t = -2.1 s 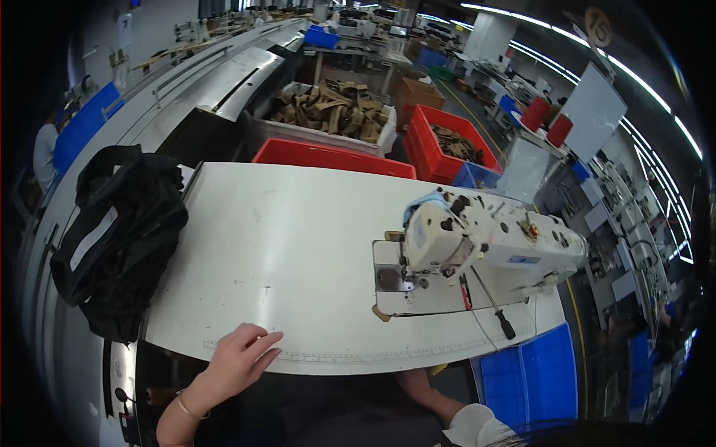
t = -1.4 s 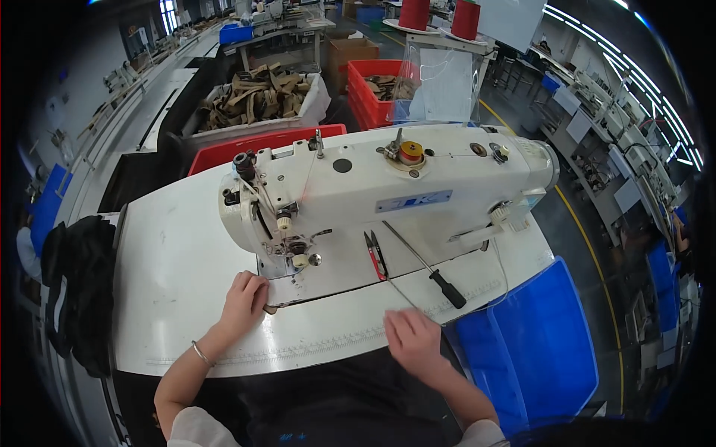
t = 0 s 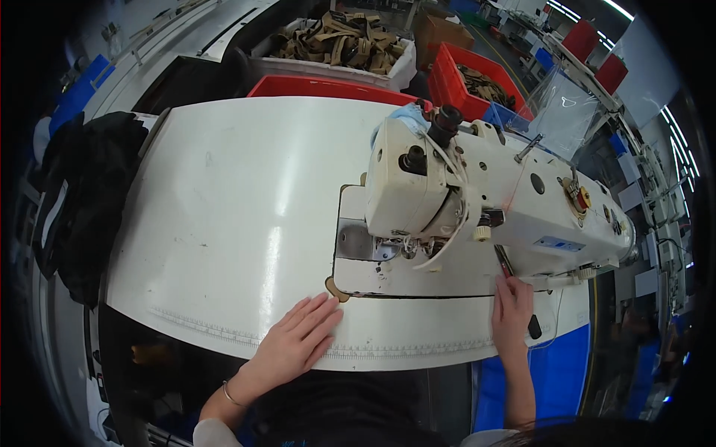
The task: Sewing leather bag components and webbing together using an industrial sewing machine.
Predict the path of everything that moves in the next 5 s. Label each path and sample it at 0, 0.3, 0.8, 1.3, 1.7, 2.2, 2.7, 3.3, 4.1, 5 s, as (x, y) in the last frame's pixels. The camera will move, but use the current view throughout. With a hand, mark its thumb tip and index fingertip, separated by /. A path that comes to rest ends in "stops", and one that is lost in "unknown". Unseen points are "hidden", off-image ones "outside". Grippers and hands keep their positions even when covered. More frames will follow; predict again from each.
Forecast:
black fabric pouch with white label: (65, 140) (65, 140) (65, 140) hidden (165, 239) (304, 275) (258, 301) (269, 317) (312, 279) (308, 311)
left hand: (331, 340)/(341, 313) (322, 337)/(332, 308) (82, 182)/(69, 165) unknown
right hand: (502, 291)/(500, 277) (433, 280)/(435, 278) (420, 281)/(425, 281) (415, 289)/(418, 284) (325, 299)/(316, 265) (272, 346)/(272, 315) (317, 300)/(287, 276) (317, 351)/(287, 328) (364, 334)/(343, 293) (371, 325)/(357, 294)

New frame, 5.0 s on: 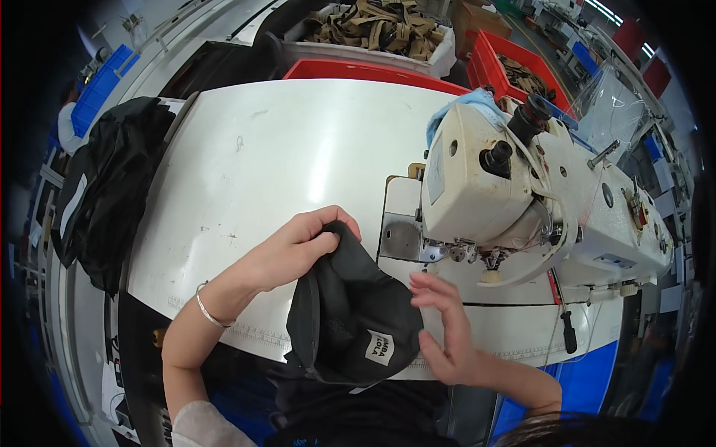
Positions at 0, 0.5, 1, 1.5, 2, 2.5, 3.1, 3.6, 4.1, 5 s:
black fabric pouch with white label: (351, 313) (358, 372) (359, 390) (359, 378) (362, 385) (361, 393) (362, 405) (361, 406) (360, 405) (367, 423)
left hand: (342, 247)/(361, 241) (353, 325)/(319, 292) (351, 348)/(342, 310) (325, 396)/(328, 400) (335, 410)/(357, 410) (343, 428)/(356, 429) (347, 446)/(352, 444) outside/(351, 446) (348, 446)/(348, 446) (363, 388)/(368, 380)
right hand: (416, 331)/(407, 299) (378, 350)/(377, 349) (380, 371)/(383, 362) (401, 398)/(391, 398) (398, 422)/(385, 420) (400, 430)/(386, 427) outside/(389, 442) outside/(389, 443) (393, 446)/(388, 443) (397, 396)/(392, 387)

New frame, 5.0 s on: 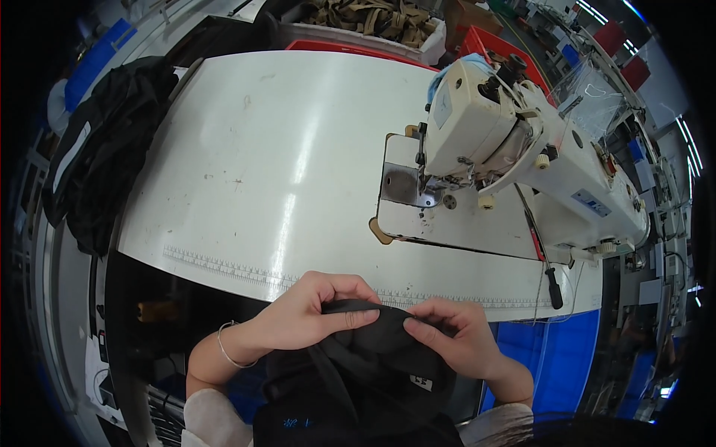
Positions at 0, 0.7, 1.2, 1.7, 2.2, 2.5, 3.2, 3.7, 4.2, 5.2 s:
black fabric pouch with white label: (378, 360) (373, 350) (352, 323) (342, 275) (352, 310) (355, 316) (358, 312) (359, 317) (362, 316) (357, 324)
left hand: (375, 317)/(377, 312) (381, 320)/(386, 314) (347, 271)/(339, 265) (356, 203)/(345, 203) (363, 301)/(371, 301) (363, 320)/(364, 315) (367, 343)/(370, 328) (368, 349)/(373, 335) (365, 351)/(372, 339) (367, 350)/(369, 345)
right hand: (408, 327)/(400, 321) (408, 333)/(394, 333) (395, 324)/(393, 275) (392, 294)/(392, 267) (385, 333)/(384, 326) (396, 336)/(390, 329) (381, 353)/(383, 332) (388, 347)/(397, 322) (412, 350)/(400, 339) (411, 344)/(401, 344)

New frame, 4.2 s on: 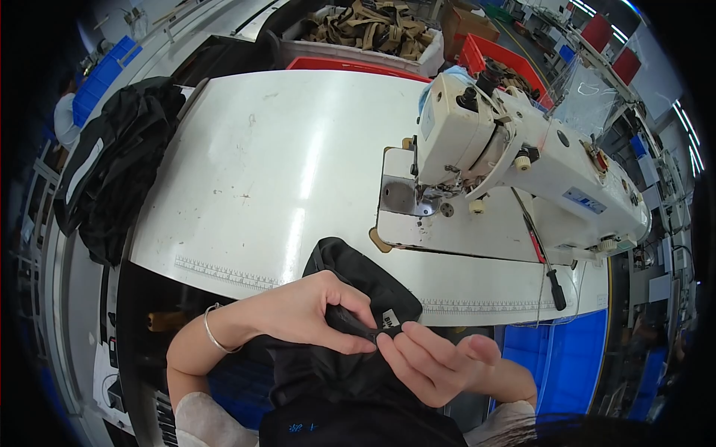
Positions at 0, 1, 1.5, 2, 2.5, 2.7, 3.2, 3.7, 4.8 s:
black fabric pouch with white label: (360, 318) (356, 326) (355, 328) (356, 330) (358, 331) (359, 331) (359, 331) (356, 330) (341, 248)
left hand: (363, 351)/(370, 340) (366, 350)/(368, 346) (370, 351)/(371, 343) (367, 358)/(363, 350) (353, 340)/(355, 341) (353, 341)/(355, 341) (356, 348)/(364, 340) (348, 323)/(353, 317) (342, 227)/(366, 198)
right hand: (408, 350)/(397, 340) (409, 346)/(399, 346) (379, 344)/(384, 337) (387, 348)/(382, 342) (389, 355)/(383, 340) (381, 347)/(383, 341) (387, 347)/(385, 337) (398, 350)/(395, 341) (358, 321)/(341, 306)

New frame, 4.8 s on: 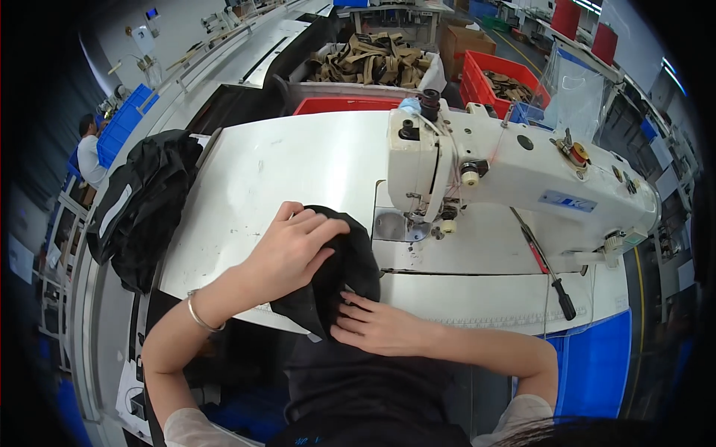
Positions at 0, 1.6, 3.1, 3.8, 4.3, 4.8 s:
black fabric pouch with white label: (333, 274) (300, 294) (355, 275) (352, 256) (366, 264) (355, 253)
left hand: (330, 255)/(345, 229) (341, 213)/(338, 208) (372, 223)/(385, 205) (350, 195)/(371, 173) (358, 241)/(370, 242) (130, 336)/(134, 335)
right hand: (357, 340)/(340, 327) (340, 323)/(322, 298) (401, 306)/(388, 289) (404, 306)/(390, 280) (408, 298)/(396, 278) (445, 284)/(439, 279)

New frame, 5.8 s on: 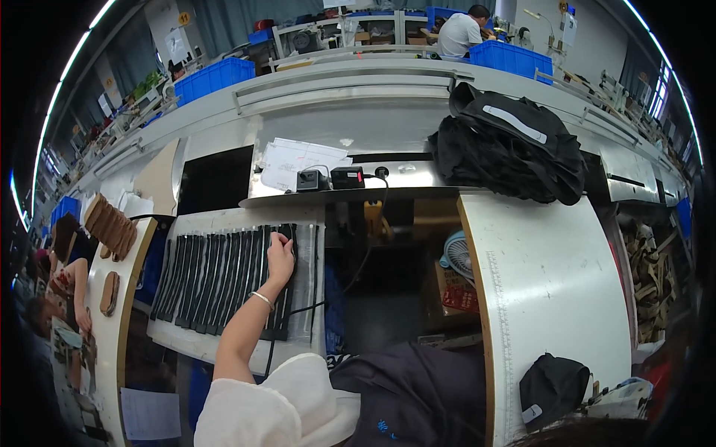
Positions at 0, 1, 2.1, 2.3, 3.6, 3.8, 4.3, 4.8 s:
bunch of black zippers: (280, 293) (285, 279) (288, 277) (273, 278) (218, 192) (256, 160) (624, 405) outside
single black zipper: hidden hidden hidden hidden (289, 210) (394, 195) outside hidden
left hand: (291, 242)/(283, 239) (294, 243)/(283, 239) (299, 243)/(296, 240) (295, 251)/(292, 244) (219, 202)/(222, 193) (265, 174)/(270, 167) (611, 300)/(612, 296) outside
right hand: (537, 439)/(540, 438) outside (496, 381)/(499, 375) (335, 271)/(336, 271) (305, 208)/(304, 204) (410, 189)/(400, 181) unknown

